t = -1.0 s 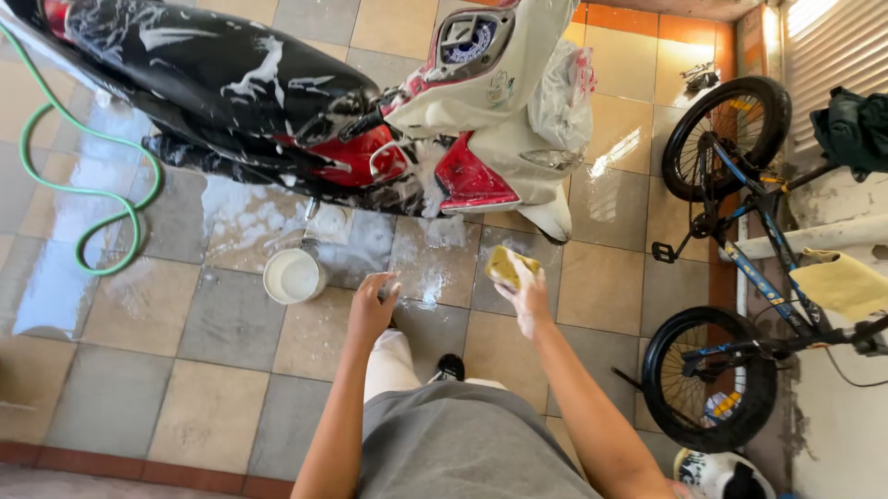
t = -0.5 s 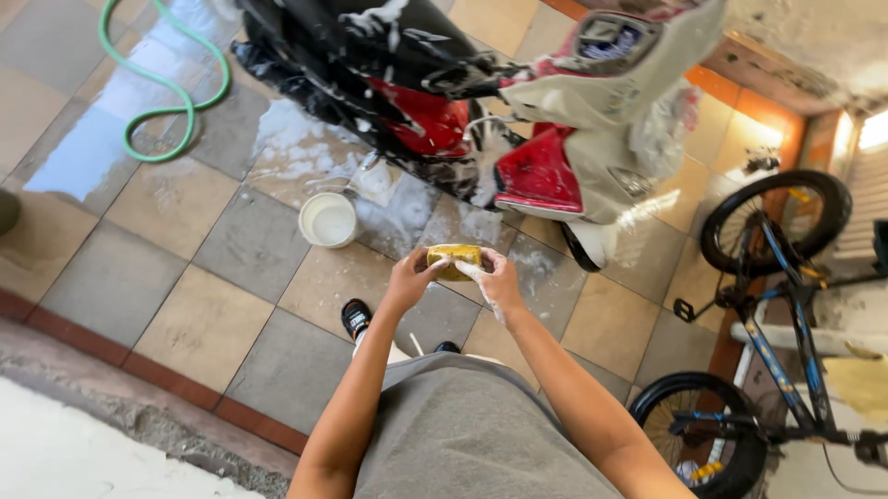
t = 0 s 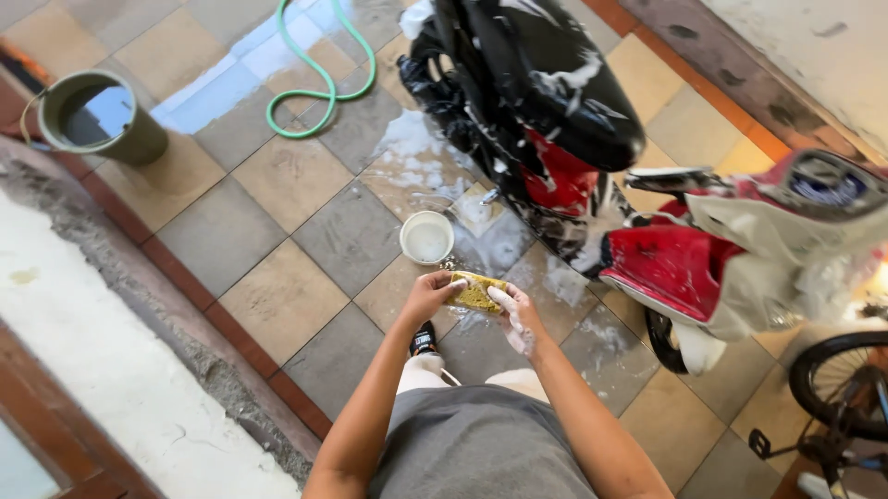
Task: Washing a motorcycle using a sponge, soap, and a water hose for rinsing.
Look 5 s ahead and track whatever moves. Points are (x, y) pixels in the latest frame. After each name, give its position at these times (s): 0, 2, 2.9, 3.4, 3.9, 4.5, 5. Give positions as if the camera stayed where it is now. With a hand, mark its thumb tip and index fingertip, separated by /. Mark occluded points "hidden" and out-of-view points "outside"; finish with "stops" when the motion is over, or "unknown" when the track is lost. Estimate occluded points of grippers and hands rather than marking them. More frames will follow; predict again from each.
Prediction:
yellow sponge: (476, 291) hidden (444, 248) (445, 238) (545, 302) (637, 390) (727, 394)
left hand: (462, 284)/(464, 279) (419, 254)/(412, 251) (411, 264)/(405, 264) (402, 252)/(395, 244) (471, 275)/(471, 259) (605, 330)/(610, 319) (677, 363)/(681, 346)

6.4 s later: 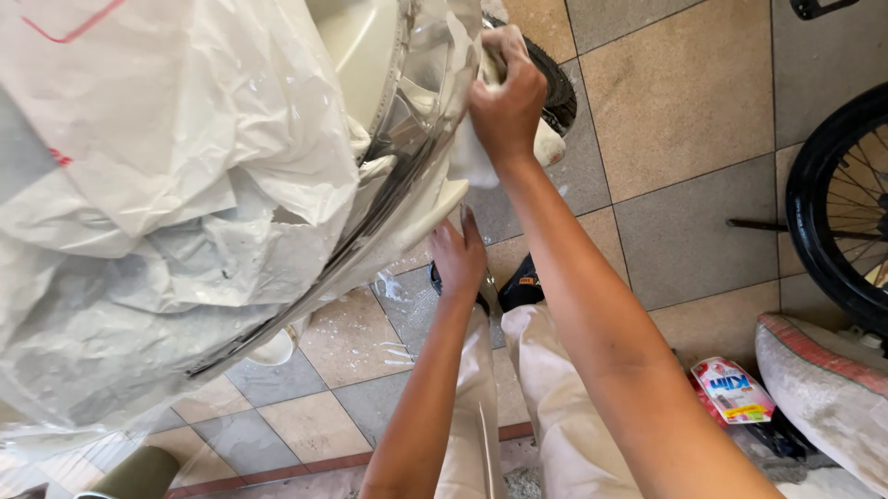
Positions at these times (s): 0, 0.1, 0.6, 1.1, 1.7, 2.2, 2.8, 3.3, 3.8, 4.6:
yellow sponge: (494, 58) (491, 82) (542, 155) (573, 137) (570, 107) (563, 95) (597, 149) (611, 157) (619, 146) (598, 174)
black motorcycle front wheel: (534, 83) (534, 83) (534, 83) (534, 83) (534, 83) (534, 83) (446, 70) (439, 74) (437, 69) (447, 71)
left hand: (469, 212)/(443, 195) (470, 214)/(444, 194) (472, 251)/(487, 212) (498, 170)/(537, 116) (520, 154)/(536, 106) (559, 163)/(539, 100) (560, 131)/(528, 109) (573, 128)/(547, 99) (583, 124)/(536, 106) (569, 95)/(514, 103)
right hand: (484, 74)/(479, 56) (478, 86)/(481, 58) (531, 152)/(549, 126) (564, 140)/(586, 110) (567, 114)/(582, 86) (565, 109)/(576, 75) (614, 137)/(591, 136) (630, 146)/(603, 144) (636, 133)/(613, 137) (612, 159)/(594, 160)

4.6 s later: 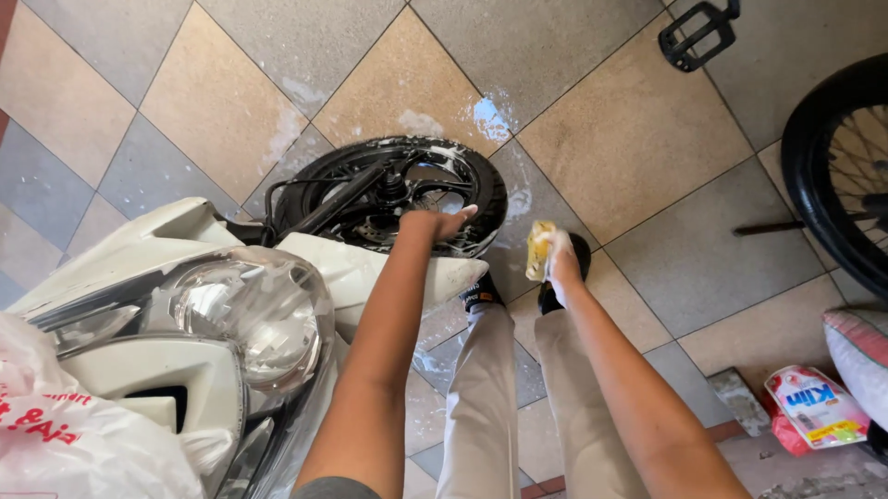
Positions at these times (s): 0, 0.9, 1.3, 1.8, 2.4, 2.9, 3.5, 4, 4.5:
yellow sponge: (541, 249) (493, 227) (508, 195) (510, 211) (505, 196) (511, 217) (507, 216) (508, 194) (573, 205)
left hand: (476, 207)/(445, 215) (477, 211)/(463, 221) (478, 212)/(465, 223) (478, 208)/(455, 223) (486, 254)/(458, 239) (481, 260)/(462, 238) (483, 261)/(463, 244) (489, 256)/(458, 219) (465, 200)/(449, 192)
right hand: (547, 235)/(536, 236) (499, 218)/(511, 210) (512, 188)/(523, 188) (513, 203)/(517, 209) (507, 194)/(512, 191) (510, 210)/(515, 211) (510, 212)/(513, 206) (511, 203)/(520, 183) (569, 213)/(584, 194)

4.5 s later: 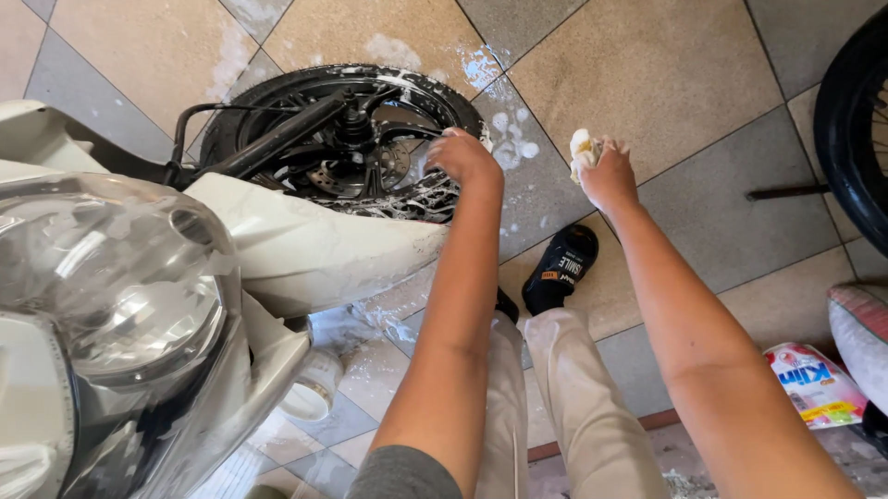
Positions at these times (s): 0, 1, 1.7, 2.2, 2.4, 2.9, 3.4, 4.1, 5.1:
yellow sponge: (586, 154) (524, 179) (504, 148) (502, 118) (505, 134) (505, 124) (546, 160) (571, 146) (562, 215)
left hand: (459, 142)/(440, 131) (491, 214)/(448, 159) (473, 213)/(449, 182) (473, 211)/(450, 179) (475, 211)/(450, 177) (472, 209)/(448, 177) (501, 176)/(455, 157) (499, 165)/(468, 157) (442, 218)/(427, 219)
right hand: (580, 164)/(600, 141) (525, 169)/(523, 158) (509, 136)/(517, 122) (501, 114)/(508, 105) (505, 131)/(518, 116) (506, 120)/(519, 113) (542, 157)/(551, 150) (567, 148)/(577, 129) (559, 198)/(558, 193)

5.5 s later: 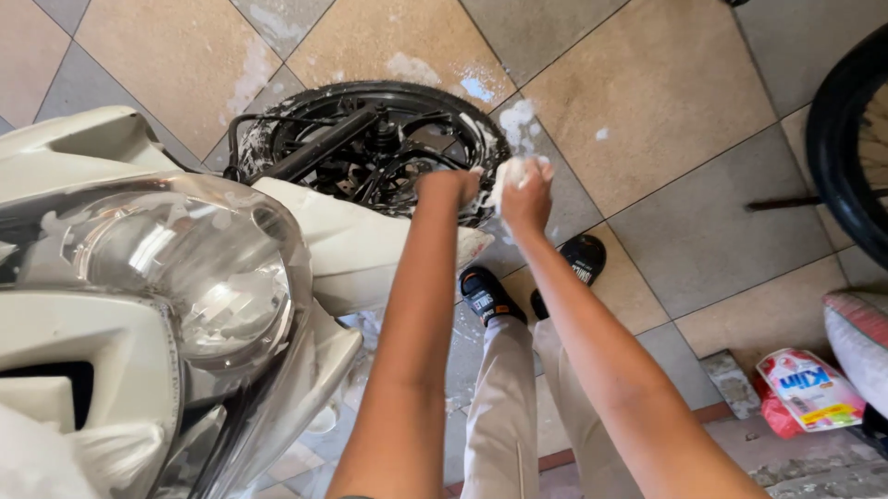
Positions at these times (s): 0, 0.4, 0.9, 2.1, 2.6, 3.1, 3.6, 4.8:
yellow sponge: (515, 180) (524, 163) (518, 141) (523, 190) (509, 123) (534, 169) (600, 168) (513, 202)
black motorcycle front wheel: (375, 155) (375, 159) (373, 153) (374, 154) (374, 155) (373, 146) (352, 156) (369, 159)
left hand: (482, 170)/(457, 179) (477, 174)/(458, 186) (482, 172)/(463, 181) (489, 173)/(475, 178) (482, 175)/(474, 180) (486, 167)/(474, 172) (479, 149)/(460, 144) (477, 182)/(449, 184)
right hand: (511, 168)/(520, 164) (526, 165)/(536, 150) (512, 149)/(527, 127) (525, 195)/(530, 192) (516, 135)/(515, 111) (544, 183)/(540, 164) (603, 173)/(609, 157) (524, 205)/(530, 178)

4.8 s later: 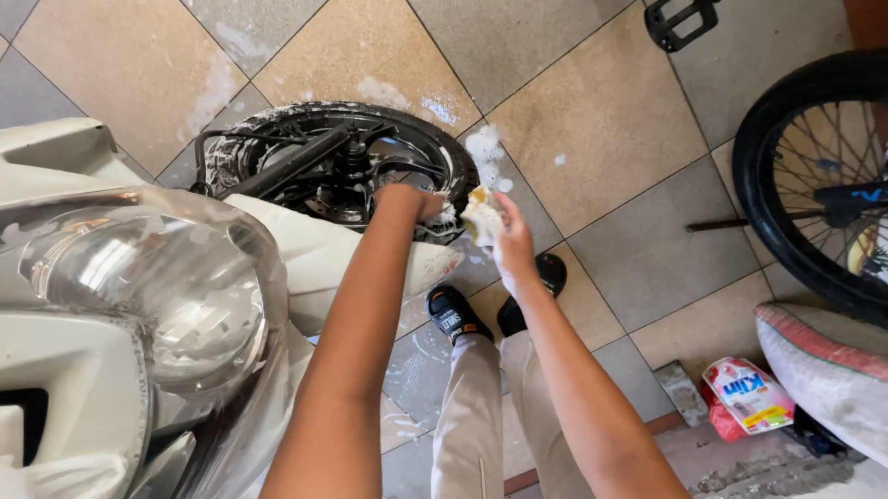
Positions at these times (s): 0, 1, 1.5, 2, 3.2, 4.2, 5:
yellow sponge: (481, 216) (470, 215) (467, 148) (471, 195) (554, 191) (541, 244) (466, 218)
black motorcycle front wheel: (340, 173) (339, 171) (331, 172) (333, 174) (321, 174) (329, 177) (332, 173)
left hand: (447, 197)/(419, 199) (435, 202)/(432, 208) (426, 203)/(426, 209) (431, 200)/(430, 207) (463, 183)/(436, 172) (463, 226)/(434, 205) (439, 195)/(414, 189)
right hand: (492, 219)/(498, 194) (471, 224)/(477, 199) (459, 162)/(472, 135) (469, 194)/(477, 184) (547, 185)/(552, 178) (536, 235)/(543, 226) (467, 205)/(472, 204)

